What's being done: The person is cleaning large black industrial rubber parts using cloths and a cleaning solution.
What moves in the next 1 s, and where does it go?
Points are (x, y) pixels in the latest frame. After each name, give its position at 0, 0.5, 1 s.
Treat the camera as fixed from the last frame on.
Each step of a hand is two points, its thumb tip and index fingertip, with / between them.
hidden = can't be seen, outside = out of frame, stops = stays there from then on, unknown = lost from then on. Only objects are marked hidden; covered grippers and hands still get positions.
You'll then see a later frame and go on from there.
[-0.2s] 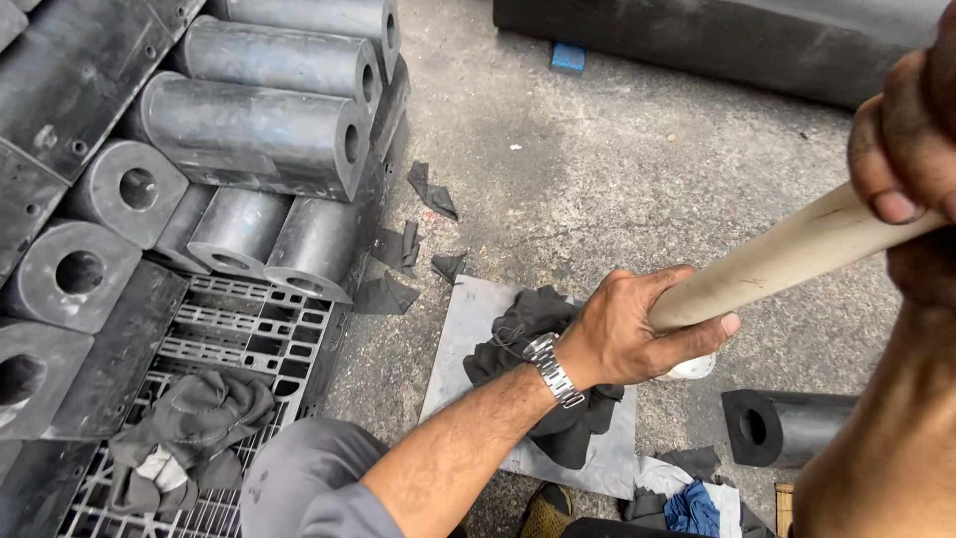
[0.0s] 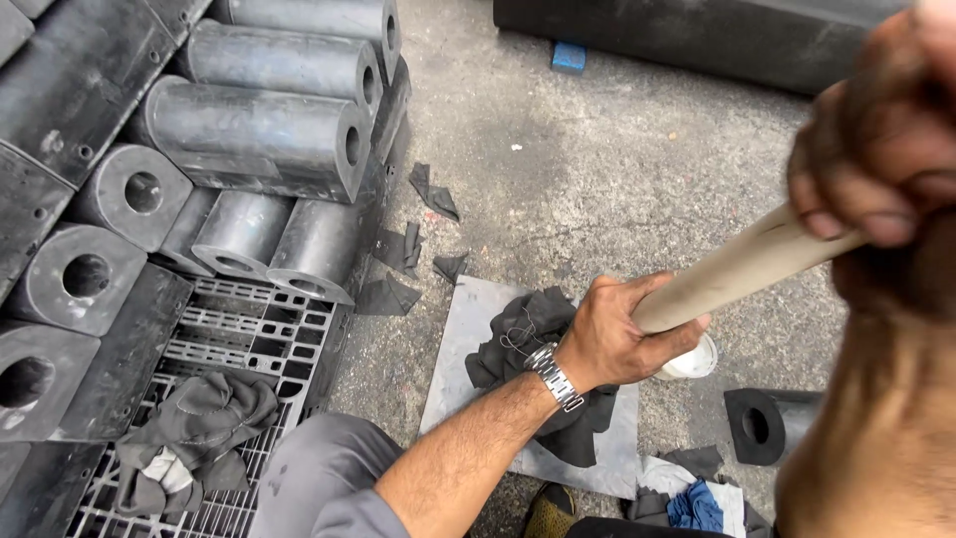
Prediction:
bunch of dark grey rags: (538, 366) (552, 380) (541, 325)
long wooden stick: (732, 273) (782, 199) (708, 272)
left hand: (705, 328)/(693, 310) (748, 298)/(728, 241) (718, 313)/(714, 288)
right hand: outside/(911, 173) outside/(863, 40) (861, 146)/(807, 213)

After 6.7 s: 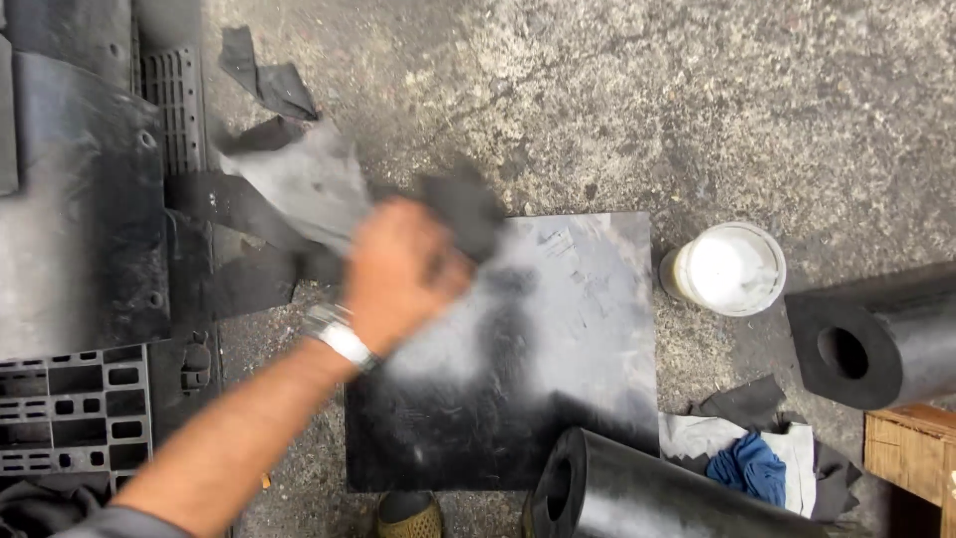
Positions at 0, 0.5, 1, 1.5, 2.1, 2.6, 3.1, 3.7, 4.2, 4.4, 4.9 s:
black D-shaped rubber fender: hidden hidden (609, 503) (530, 428) (499, 403) stops
bunch of dark grey rags: (351, 209) (416, 234) (224, 261) stops
blue cloth: (748, 469) (748, 469) (748, 469) (748, 469) (734, 513) outside (612, 530) outside outside outside (631, 533)
left hand: (464, 277)/(447, 257) (529, 219)/(519, 201) (439, 446)/(442, 438) (380, 394)/(375, 383) (489, 530)/(471, 500) outside outside/(592, 511) outside outside outside outside

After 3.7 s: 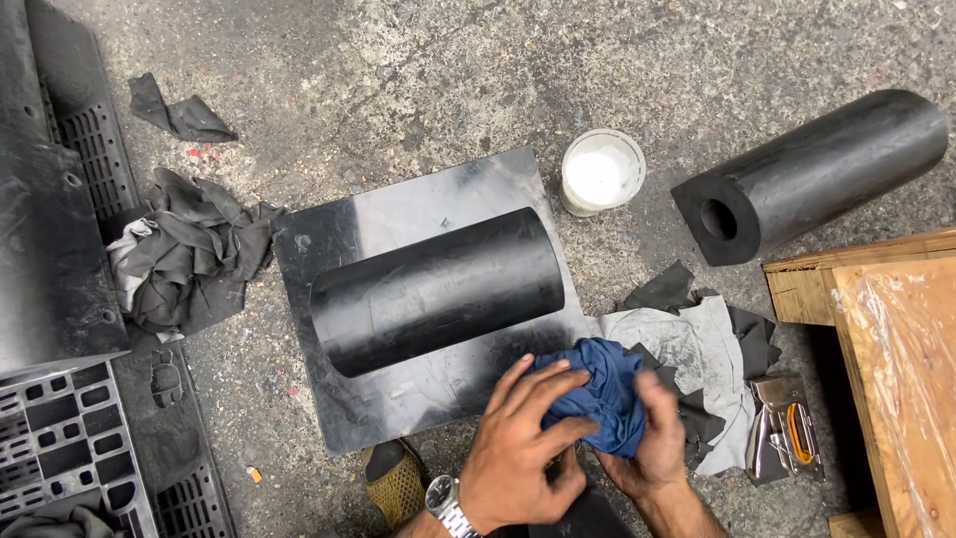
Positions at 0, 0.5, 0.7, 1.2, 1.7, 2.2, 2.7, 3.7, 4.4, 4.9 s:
blue cloth: (595, 395) (582, 385) (581, 391) (579, 387) (590, 373) (594, 366) (594, 164) (647, 183) (487, 259) (513, 254)
left hand: (572, 457)/(589, 430) (545, 389)/(543, 372) (551, 404)/(552, 378) (553, 383)/(553, 374) (556, 394)/(557, 379) (551, 374)/(542, 380) (330, 317)/(332, 322) (310, 333)/(324, 331) (299, 348)/(347, 329) (316, 348)/(359, 324)
right hand: (634, 379)/(586, 365) (624, 371)/(598, 346) (612, 361)/(600, 343) (628, 355)/(600, 351) (637, 367)/(648, 300) (628, 337)/(580, 321) (599, 187)/(601, 149) (646, 186)/(644, 153) (427, 273)/(425, 246) (476, 265)/(476, 249)

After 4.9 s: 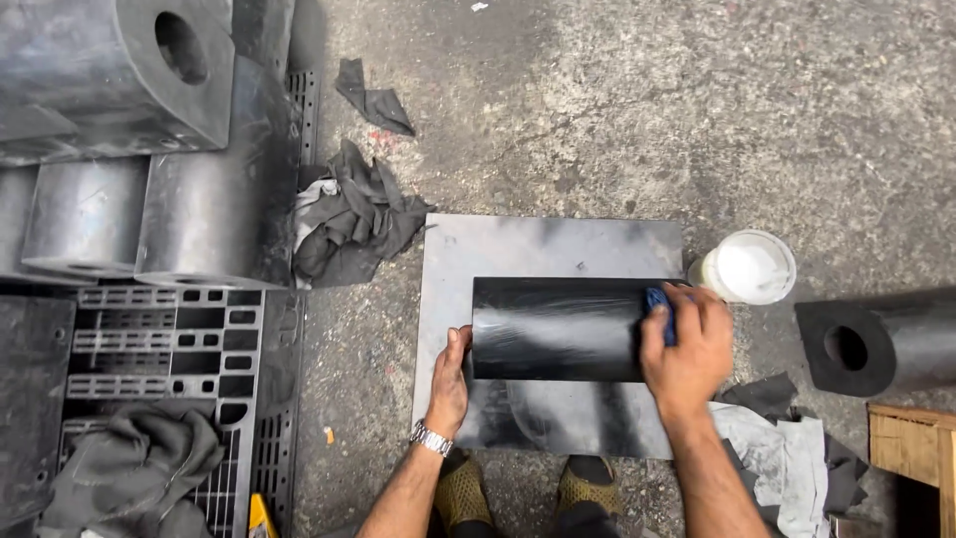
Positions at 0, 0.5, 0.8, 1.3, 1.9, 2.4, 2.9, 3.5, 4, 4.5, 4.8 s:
black D-shaped rubber fender: (575, 329) (577, 360) (574, 356) (558, 321) (558, 325) (557, 312) (542, 326) (544, 316) (550, 328) (547, 344) (562, 325)
blue cloth: (660, 312) (661, 310) (551, 351) (598, 294) (613, 262) (638, 291) (565, 280) (499, 365) (534, 337) (539, 267) (443, 379)
left hand: (447, 338)/(473, 329) (467, 359)/(477, 355) (445, 354)/(473, 345) (417, 340)/(441, 334) (459, 376)/(457, 348) (481, 361)/(466, 347) (419, 357)/(432, 345) (438, 348)/(450, 341) (435, 356)/(451, 340) (434, 410)/(439, 381) (428, 400)/(437, 374)
right hand: (647, 313)/(653, 299) (627, 313)/(636, 304) (564, 361)/(562, 339) (597, 311)/(599, 288) (597, 291)/(599, 267) (627, 312)/(623, 294) (538, 327)/(539, 300) (529, 374)/(521, 355) (546, 360)/(537, 338) (544, 307)/(528, 280) (480, 410)/(474, 387)

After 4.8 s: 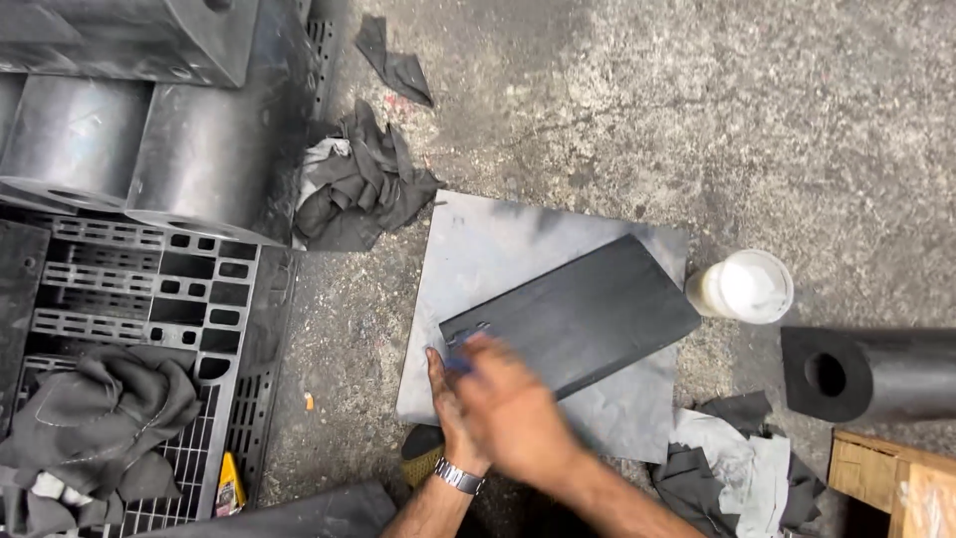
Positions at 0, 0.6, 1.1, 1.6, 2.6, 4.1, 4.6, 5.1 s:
black D-shaped rubber fender: (568, 326) (554, 339) (561, 338) (568, 331) (570, 341) (639, 413) (624, 408) (633, 423)
blue cloth: (460, 359) (569, 333) (623, 298) (663, 280) (650, 290) (707, 439) (633, 352) (637, 329)
left hand: (430, 380)/(439, 356) (436, 351)/(466, 339) (438, 380)/(437, 348) (460, 405)/(458, 364) (438, 377)/(440, 375) (656, 532)/(638, 458) (657, 510)/(622, 453) (653, 518)/(559, 372)
right hand: (493, 395)/(491, 371) (584, 359)/(576, 329) (594, 344)/(596, 318) (620, 327)/(612, 296) (605, 337)/(601, 315) (694, 455)/(727, 413) (632, 393)/(652, 354) (616, 346)/(658, 325)

